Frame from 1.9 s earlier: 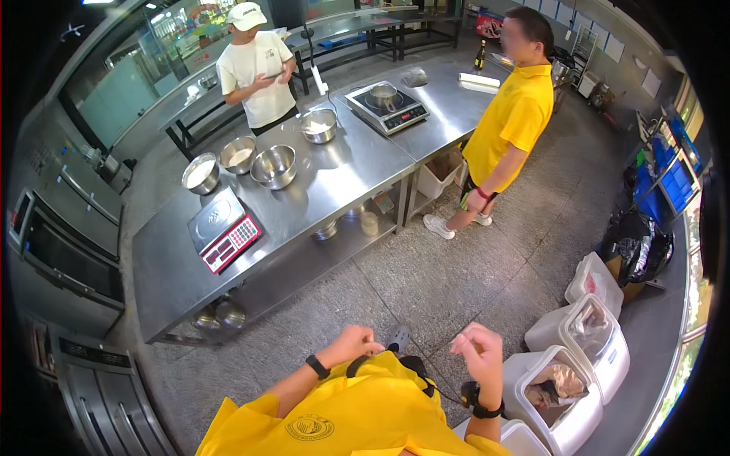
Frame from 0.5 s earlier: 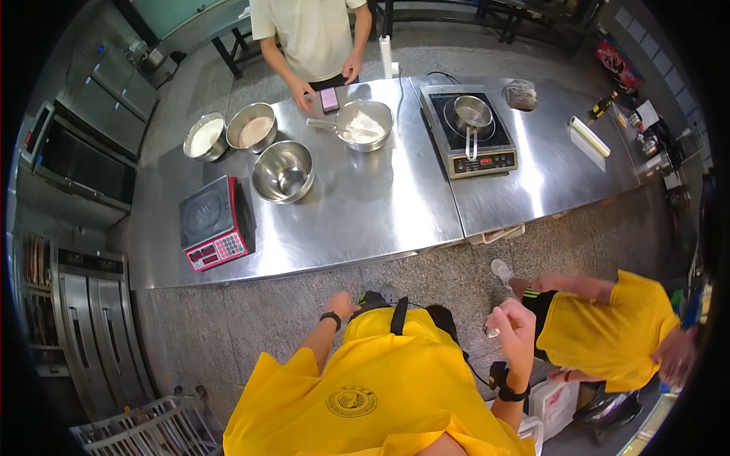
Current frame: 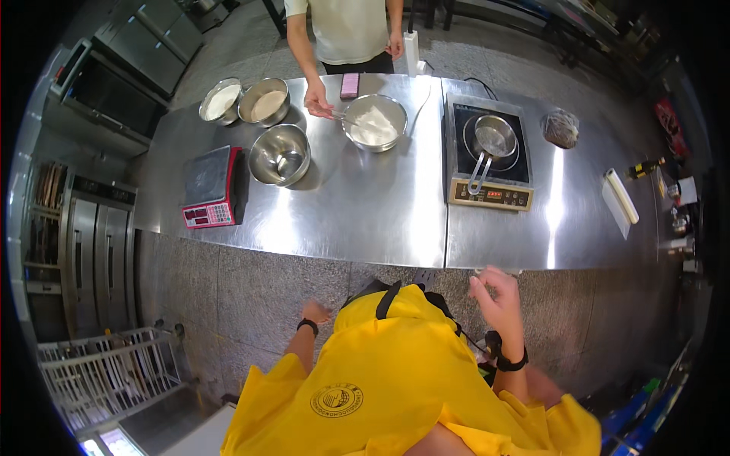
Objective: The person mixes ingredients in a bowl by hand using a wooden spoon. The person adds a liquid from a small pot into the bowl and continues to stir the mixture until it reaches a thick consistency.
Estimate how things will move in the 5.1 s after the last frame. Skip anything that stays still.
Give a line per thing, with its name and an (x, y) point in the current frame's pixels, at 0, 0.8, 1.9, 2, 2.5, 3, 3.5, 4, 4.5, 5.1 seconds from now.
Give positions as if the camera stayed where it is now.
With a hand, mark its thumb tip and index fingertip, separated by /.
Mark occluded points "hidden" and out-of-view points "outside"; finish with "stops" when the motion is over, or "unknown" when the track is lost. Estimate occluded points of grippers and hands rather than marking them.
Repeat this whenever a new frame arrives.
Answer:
small steel saucepan: (494, 137) (494, 137) (497, 140) (498, 140) (496, 142) (491, 137) (459, 136) (427, 148) stops
steel mixing bowl with flour mixture: (374, 122) (374, 122) (374, 122) (374, 122) (374, 123) (373, 126) (374, 144) (370, 162) (363, 163) (355, 164)
left hand: (331, 315)/(321, 317) (352, 217)/(351, 224) (357, 156)/(358, 162) (357, 150)/(359, 155) (358, 146)/(354, 151) (354, 152)/(352, 152) (355, 169)/(353, 167) (354, 188)/(351, 188) (350, 188)/(352, 191) (344, 204)/(348, 208)
right hand: (475, 280)/(482, 290) (476, 241)/(475, 247) (479, 179)/(475, 181) (479, 176)/(475, 178) (483, 170)/(482, 181) (481, 171)/(481, 183) (461, 182)/(465, 195) (439, 199)/(445, 210) stops

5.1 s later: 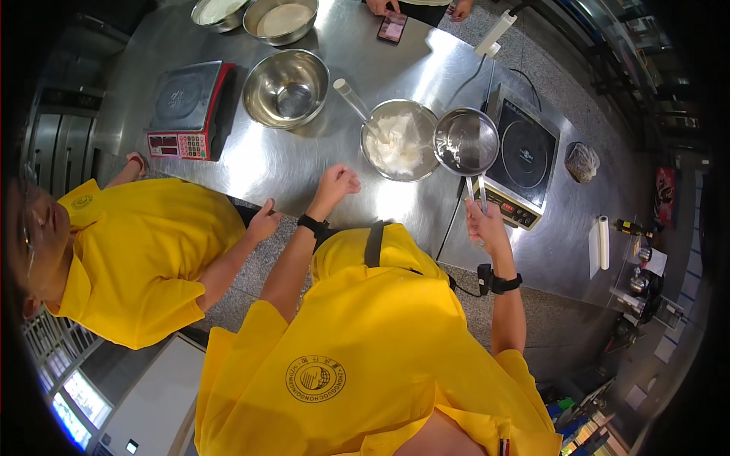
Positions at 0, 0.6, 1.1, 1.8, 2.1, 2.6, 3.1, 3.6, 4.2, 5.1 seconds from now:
small steel saucepan: (467, 142) (462, 128) (456, 113) (449, 108) (456, 125) (441, 138) (437, 133) (456, 117) (433, 115) (468, 150)
left hand: (351, 171)/(354, 175) (340, 173)/(343, 178) (346, 126)/(340, 112) (351, 91)/(345, 81) (353, 91)/(347, 82) (353, 91)/(347, 82) (352, 90)/(345, 79) (355, 91)/(348, 82) (354, 95)/(348, 87) (354, 97)/(347, 85)
right hand: (470, 199)/(472, 216) (469, 186)/(472, 203) (468, 170)/(473, 189) (463, 164)/(470, 183) (471, 182)/(477, 202) (461, 197)/(471, 213) (460, 189)/(469, 199) (477, 174)/(486, 184) (469, 169)/(479, 175) (472, 208)/(470, 227)

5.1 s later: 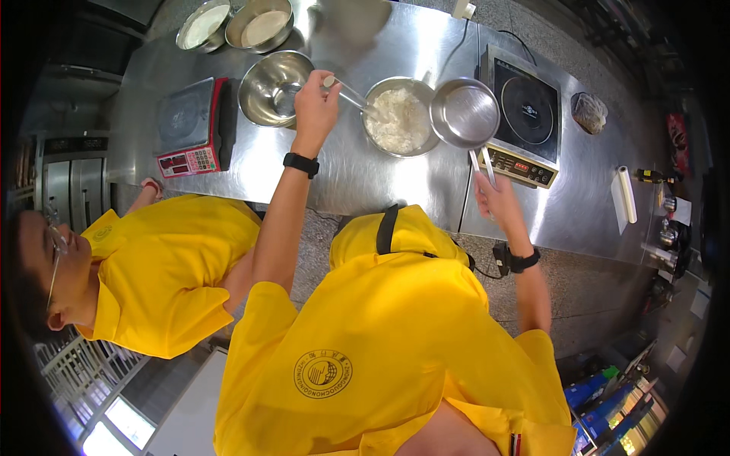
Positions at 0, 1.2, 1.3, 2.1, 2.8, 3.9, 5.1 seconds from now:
small steel saucepan: (464, 114) (513, 210) stops
steel mixing bowl with flour mixture: (401, 116) (401, 116) (401, 116) (404, 119) (414, 120) (400, 159) (399, 159)
translucent stirring spatula: (354, 98) (395, 118) (392, 113) (404, 116) (420, 127) (415, 168) (402, 166)
left hand: (340, 83)/(331, 74) (392, 111)/(386, 102) (390, 105)/(384, 96) (414, 121)/(407, 106) (374, 117)/(365, 115) (363, 169)/(356, 164) (361, 166)/(360, 161)
right hand: (479, 171)/(482, 191) (492, 245)/(491, 254) (492, 244)/(491, 253) (432, 155)/(438, 131) (424, 120)/(424, 124) (428, 163)/(432, 166) (401, 153)/(404, 168)

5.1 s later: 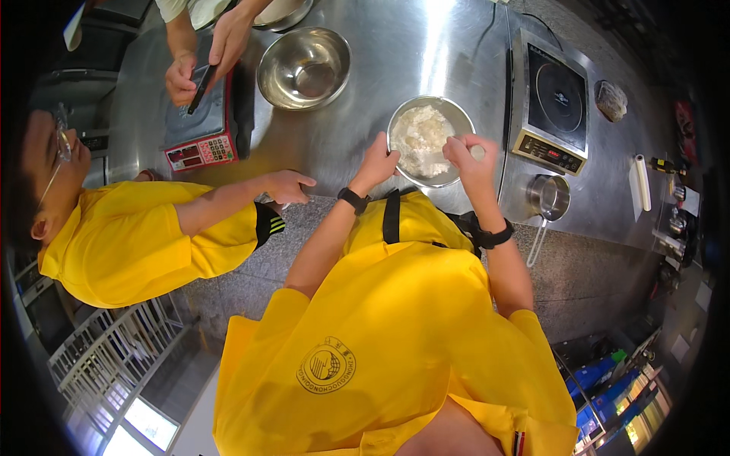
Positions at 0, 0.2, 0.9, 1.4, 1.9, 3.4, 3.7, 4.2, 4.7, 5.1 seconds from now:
translucent stirring spatula: (449, 153) (438, 137) (463, 139) (439, 150) (436, 117) (449, 151) (438, 125) (454, 150) (448, 117) (453, 148)
right hand: (450, 139)/(453, 156) (432, 121)/(434, 136) (473, 118)/(476, 136) (441, 142)/(448, 156) (428, 95)/(433, 108) (446, 139)/(448, 150) (443, 113)/(447, 128) (457, 138)/(457, 151) (456, 103)/(456, 115) (463, 136)/(469, 149)

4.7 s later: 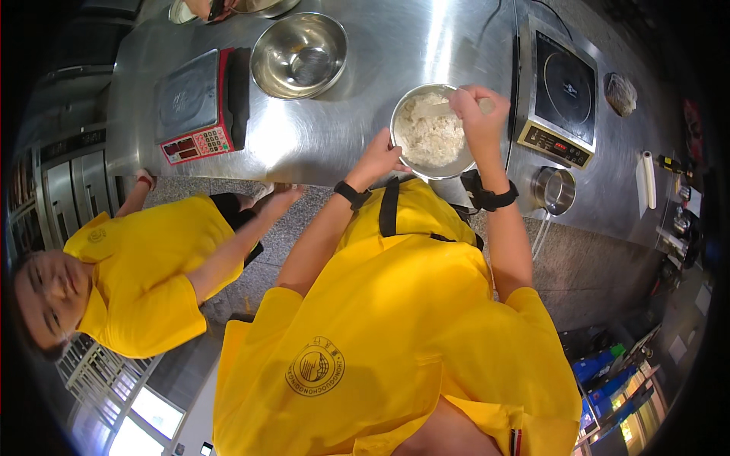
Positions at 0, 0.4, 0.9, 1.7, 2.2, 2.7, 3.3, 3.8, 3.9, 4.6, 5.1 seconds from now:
steel mixing bowl with flour mixture: (436, 131) (437, 130) (440, 130) (447, 130) (449, 130) (449, 129) (450, 131) (451, 133) (451, 135) (430, 133) (426, 132)
translucent stirring spatula: (452, 108) (456, 140) (467, 118) (472, 132) (454, 142) (477, 125) (464, 118) (474, 151) (476, 151) (432, 146) (466, 140)
left hand: (402, 146)/(403, 134) (402, 144)/(402, 136) (407, 145)/(407, 133) (415, 148)/(414, 140) (418, 148)/(416, 138) (417, 147)/(414, 142) (416, 147)/(411, 146) (418, 152)/(412, 149) (424, 154)/(414, 132) (452, 148)/(439, 159) (487, 137)/(477, 151)
right hand: (461, 94)/(460, 106) (467, 128)/(473, 142) (479, 102)/(476, 115) (504, 148)/(501, 137) (495, 147)/(480, 134) (507, 134)/(507, 131) (490, 124)/(487, 120) (493, 159)/(490, 147) (493, 155)/(491, 143) (485, 129)/(481, 126) (481, 131)/(479, 136)

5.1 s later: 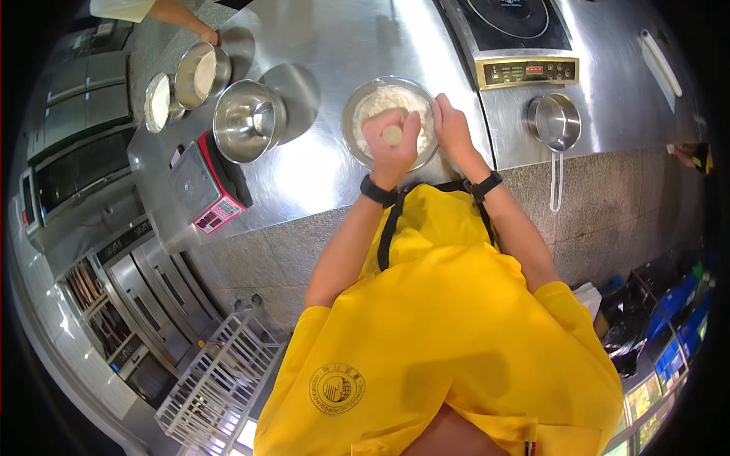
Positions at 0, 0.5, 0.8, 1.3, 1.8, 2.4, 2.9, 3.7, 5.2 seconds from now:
translucent stirring spatula: (391, 130) (353, 135) (379, 147) (360, 131) (353, 158) (380, 132) (364, 137) (366, 136) (373, 135)
left hand: (412, 114)/(410, 134) (355, 116)/(355, 139) (396, 134)/(392, 155) (362, 114)/(362, 137) (346, 159)/(347, 179) (397, 120)/(397, 137) (370, 128)/(371, 143) (366, 127)/(368, 139) (371, 122)/(376, 137)

